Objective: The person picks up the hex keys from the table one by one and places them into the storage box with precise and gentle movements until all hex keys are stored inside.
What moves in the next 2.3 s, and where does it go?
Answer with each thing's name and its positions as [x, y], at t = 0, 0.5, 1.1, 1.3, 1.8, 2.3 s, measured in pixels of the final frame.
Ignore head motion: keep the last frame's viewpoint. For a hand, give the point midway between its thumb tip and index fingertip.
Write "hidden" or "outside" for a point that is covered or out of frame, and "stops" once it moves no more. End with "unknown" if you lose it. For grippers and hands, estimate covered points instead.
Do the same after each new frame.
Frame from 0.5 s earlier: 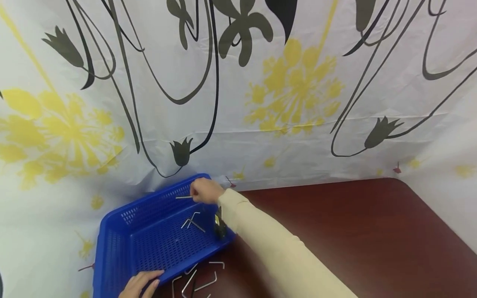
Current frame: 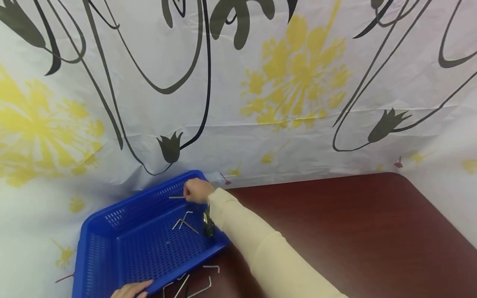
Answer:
silver hex key: [177, 197] [180, 196] [183, 206] stops

